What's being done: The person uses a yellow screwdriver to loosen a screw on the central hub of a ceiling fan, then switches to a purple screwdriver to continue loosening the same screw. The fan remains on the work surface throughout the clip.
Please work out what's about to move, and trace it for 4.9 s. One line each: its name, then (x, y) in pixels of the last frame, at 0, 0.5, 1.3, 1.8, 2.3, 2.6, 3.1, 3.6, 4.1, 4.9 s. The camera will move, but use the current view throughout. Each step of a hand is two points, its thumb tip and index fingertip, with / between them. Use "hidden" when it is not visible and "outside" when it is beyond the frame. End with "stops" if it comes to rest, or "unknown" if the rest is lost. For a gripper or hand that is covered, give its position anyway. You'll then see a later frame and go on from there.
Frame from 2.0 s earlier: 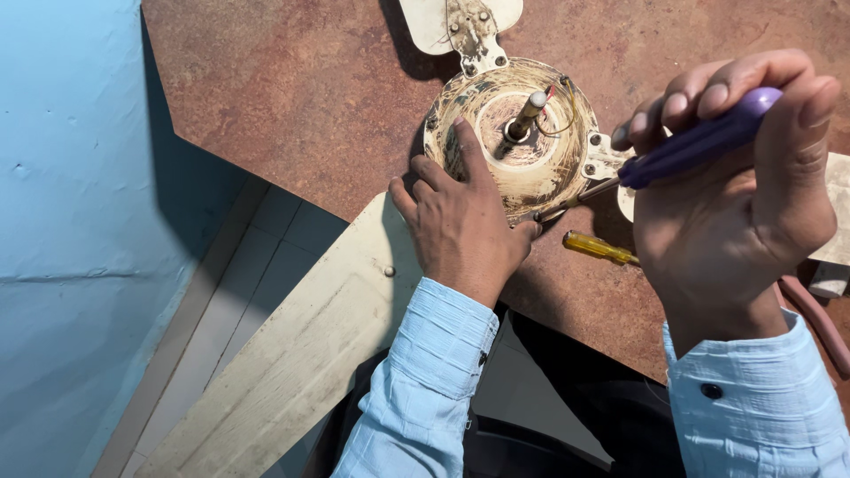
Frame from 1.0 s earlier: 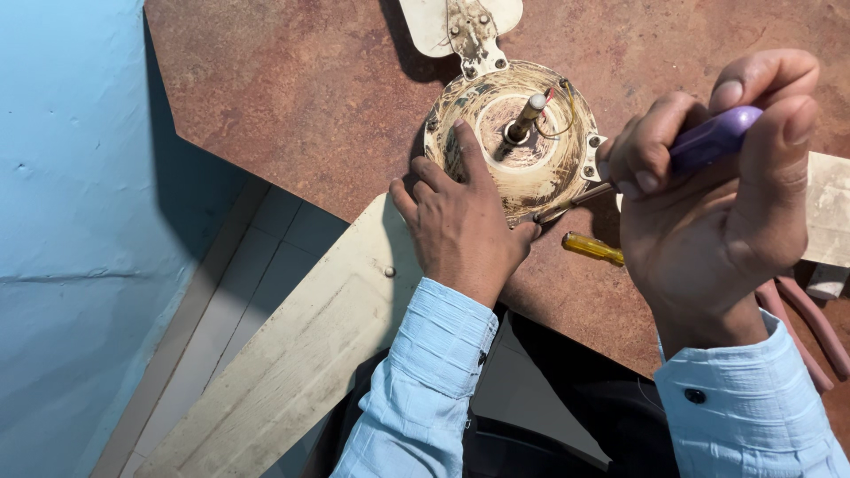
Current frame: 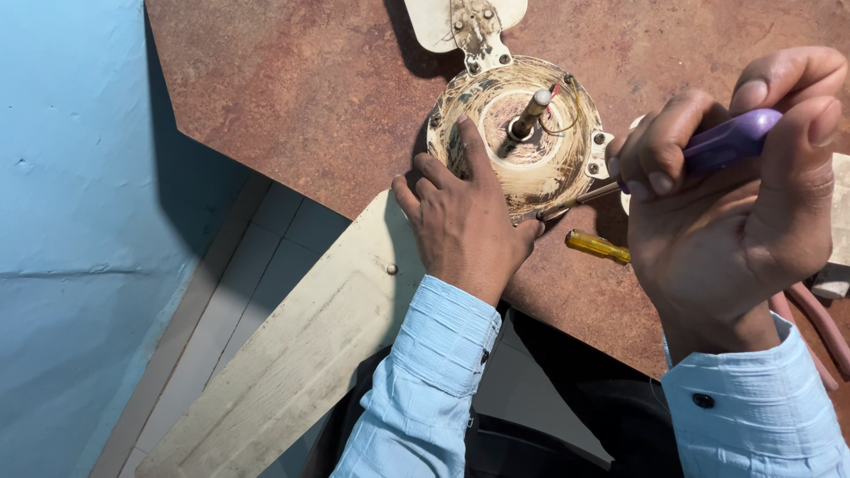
purple-handled screwdriver: (695, 153) (698, 155) (702, 151) (697, 158) (713, 167) (705, 171) (706, 169) (714, 168) (706, 179) (691, 177)
right hand: (817, 142)/(729, 152) (822, 134)/(732, 144) (821, 136)/(733, 150) (813, 138)/(727, 151) (822, 144)/(738, 160) (819, 142)/(736, 158) (815, 145)/(735, 164) (833, 133)/(721, 181) outside/(712, 190) (846, 137)/(698, 198)

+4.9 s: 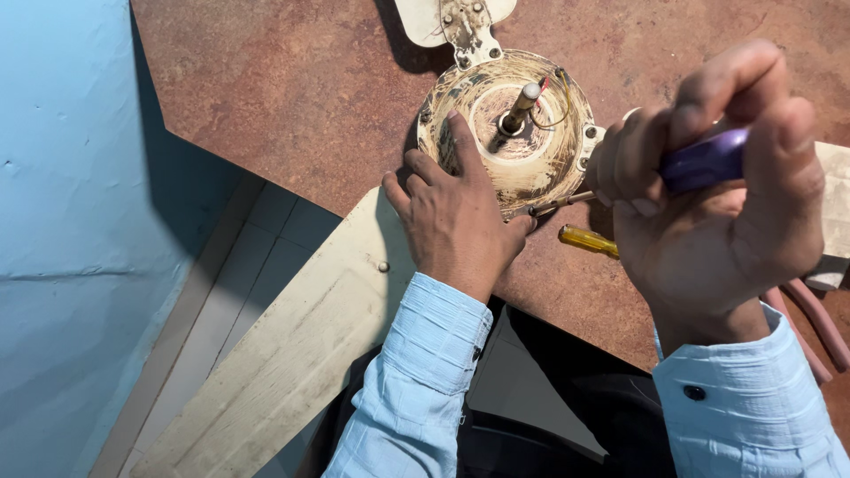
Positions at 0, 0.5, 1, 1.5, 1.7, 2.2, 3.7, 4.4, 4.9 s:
purple-handled screwdriver: (677, 170) (684, 170) (702, 170) (695, 160) (664, 157) (654, 159) (662, 144) (677, 152) (668, 160)
right hand: (828, 127)/(685, 191) (824, 121)/(702, 177) (824, 122)/(702, 162) (821, 122)/(697, 162) (800, 136)/(688, 169) (795, 143)/(678, 172) (813, 117)/(675, 162) (790, 129)/(675, 166) (773, 116)/(694, 149)

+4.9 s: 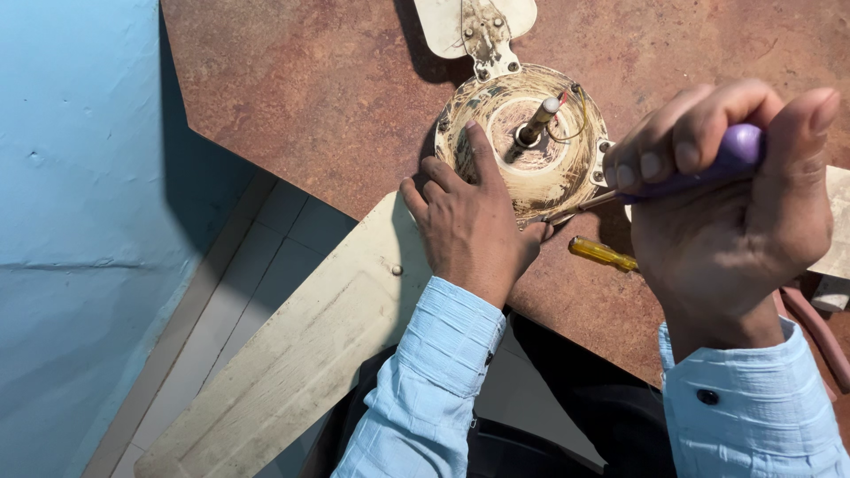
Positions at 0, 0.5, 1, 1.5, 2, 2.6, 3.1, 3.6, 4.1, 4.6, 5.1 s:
purple-handled screwdriver: (691, 179) (693, 175) (696, 159) (692, 157) (672, 168) (674, 172) (683, 173) (680, 172) (696, 174) (680, 173) (695, 178)
right hand: (800, 142)/(715, 169) (808, 140)/(723, 165) (803, 142)/(716, 163) (799, 148)/(713, 165) (789, 150)/(706, 163) (781, 150)/(698, 163) (825, 154)/(690, 185) (827, 159)/(693, 184) (833, 160)/(689, 185) (789, 148)/(686, 178) (821, 145)/(676, 212)

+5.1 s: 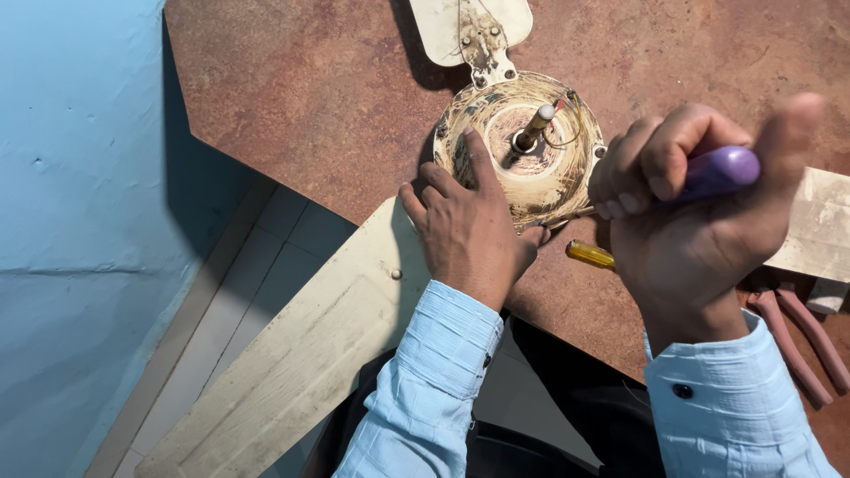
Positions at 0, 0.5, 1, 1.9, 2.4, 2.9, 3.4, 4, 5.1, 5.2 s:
purple-handled screwdriver: (689, 182) (687, 167) (679, 175) (692, 171) (699, 166) (690, 168) (676, 165) (678, 162) (689, 152) (680, 152)
right hand: (811, 150)/(671, 215) (835, 158)/(680, 194) (812, 163)/(677, 197) (834, 142)/(682, 192) outside/(685, 209) (836, 161)/(677, 192) (803, 156)/(681, 176) (803, 150)/(694, 165) (817, 145)/(693, 171) (812, 142)/(690, 173)

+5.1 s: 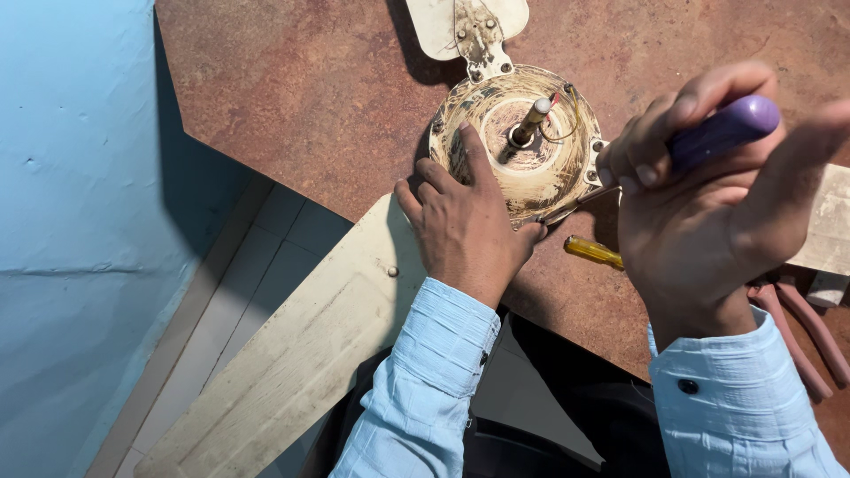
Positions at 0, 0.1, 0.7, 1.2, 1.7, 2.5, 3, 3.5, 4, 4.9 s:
purple-handled screwdriver: (685, 147) (676, 147) (689, 150) (704, 157) (683, 156) (684, 156) (673, 157) (693, 166) (704, 170) (712, 183)
right hand: (813, 138)/(689, 167) (808, 136)/(686, 168) (817, 136)/(685, 177) (832, 133)/(689, 185) (821, 134)/(685, 175) outside/(702, 175) (821, 141)/(673, 184) (846, 134)/(678, 186) (838, 139)/(700, 205) outside/(703, 218)

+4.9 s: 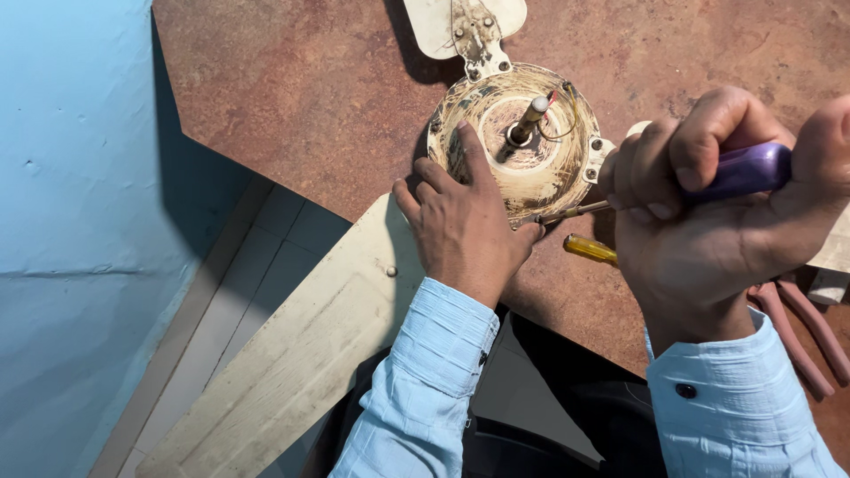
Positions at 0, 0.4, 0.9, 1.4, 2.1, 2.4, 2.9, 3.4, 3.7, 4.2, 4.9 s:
purple-handled screwdriver: (707, 183) (705, 180) (674, 159) (665, 163) (668, 165) (701, 153) (671, 157) (668, 156) (700, 166) (697, 154) (682, 163)
right hand: outside/(698, 219) (847, 156)/(696, 211) (808, 141)/(682, 181) (797, 145)/(677, 179) (793, 142)/(672, 173) (799, 148)/(681, 186) (792, 141)/(681, 174) (797, 146)/(679, 181) (817, 145)/(686, 185) (824, 145)/(683, 191) (835, 143)/(680, 199)

